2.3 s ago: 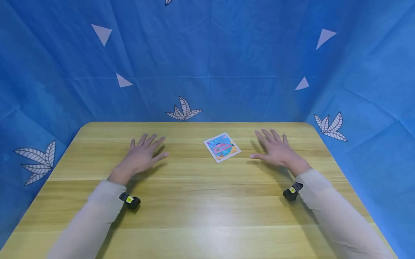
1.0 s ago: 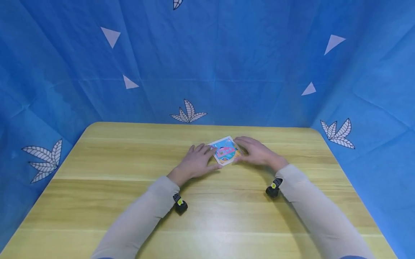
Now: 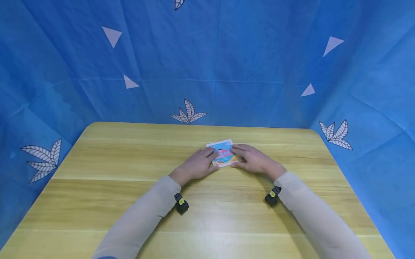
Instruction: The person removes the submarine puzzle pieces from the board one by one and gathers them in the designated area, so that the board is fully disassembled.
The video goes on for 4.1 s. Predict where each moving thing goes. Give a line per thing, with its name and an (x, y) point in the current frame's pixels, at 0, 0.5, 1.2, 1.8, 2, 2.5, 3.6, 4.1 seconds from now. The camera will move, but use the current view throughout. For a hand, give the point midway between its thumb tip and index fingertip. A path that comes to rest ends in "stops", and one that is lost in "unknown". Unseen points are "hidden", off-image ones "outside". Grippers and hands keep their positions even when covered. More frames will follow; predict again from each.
submarine puzzle board: (222, 153) (219, 157) (212, 163) (208, 167) stops
left hand: (221, 159) (214, 162) (206, 169) (202, 173) (205, 170) (212, 170) unknown
right hand: (232, 156) (229, 160) (224, 169) (220, 173) (220, 168) (218, 159) stops

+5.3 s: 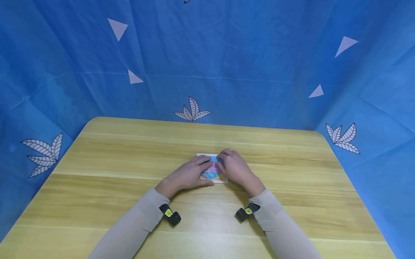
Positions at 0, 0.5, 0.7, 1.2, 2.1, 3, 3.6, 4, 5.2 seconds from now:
right hand: (218, 160) (219, 159) (218, 160) (219, 158) (220, 157) (220, 157) (220, 157) (220, 157) (223, 152)

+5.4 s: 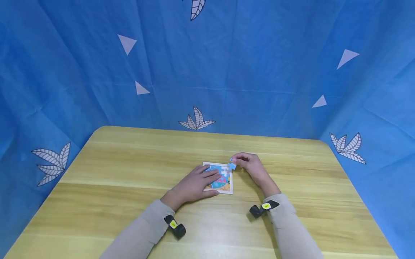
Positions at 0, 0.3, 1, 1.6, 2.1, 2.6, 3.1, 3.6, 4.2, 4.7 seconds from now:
light blue corner puzzle piece: (231, 165) (247, 163) (267, 168) (273, 172) stops
right hand: (232, 158) (247, 156) (266, 161) (269, 165) (269, 165) (270, 164) (270, 160) (257, 162) (235, 163) (224, 164)

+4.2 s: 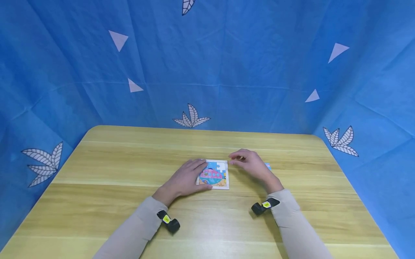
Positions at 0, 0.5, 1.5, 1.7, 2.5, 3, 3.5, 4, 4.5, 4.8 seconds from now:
light blue edge puzzle piece: (213, 165) (213, 165) (213, 165) (213, 165) (212, 166) (212, 165) (213, 164) (220, 159) (233, 156) (244, 156)
right hand: (230, 159) (219, 161) (219, 165) (219, 165) (219, 165) (217, 162) (219, 162) (225, 157) (239, 153) (248, 153)

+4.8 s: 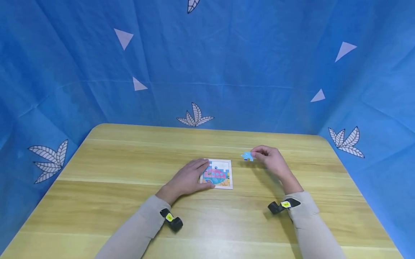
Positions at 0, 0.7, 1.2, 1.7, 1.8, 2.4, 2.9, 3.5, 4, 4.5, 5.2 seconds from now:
light blue edge puzzle piece: (248, 156) (258, 163) (259, 165) stops
right hand: (252, 152) (261, 159) (261, 160) (261, 160) (261, 160) (251, 160) (233, 162) (217, 164) (213, 165) stops

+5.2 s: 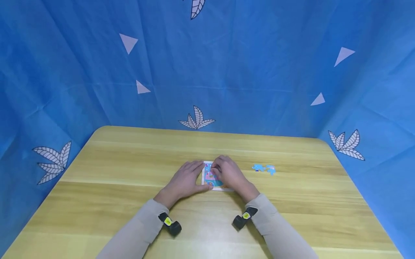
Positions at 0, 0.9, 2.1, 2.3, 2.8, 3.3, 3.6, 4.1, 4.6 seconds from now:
blue and purple corner puzzle piece: (208, 168) (208, 167) (216, 163) (220, 163) (235, 163) (244, 163) (246, 165) stops
right hand: (213, 169) (213, 168) (220, 158) (224, 158) (238, 157) (248, 157) (249, 159) stops

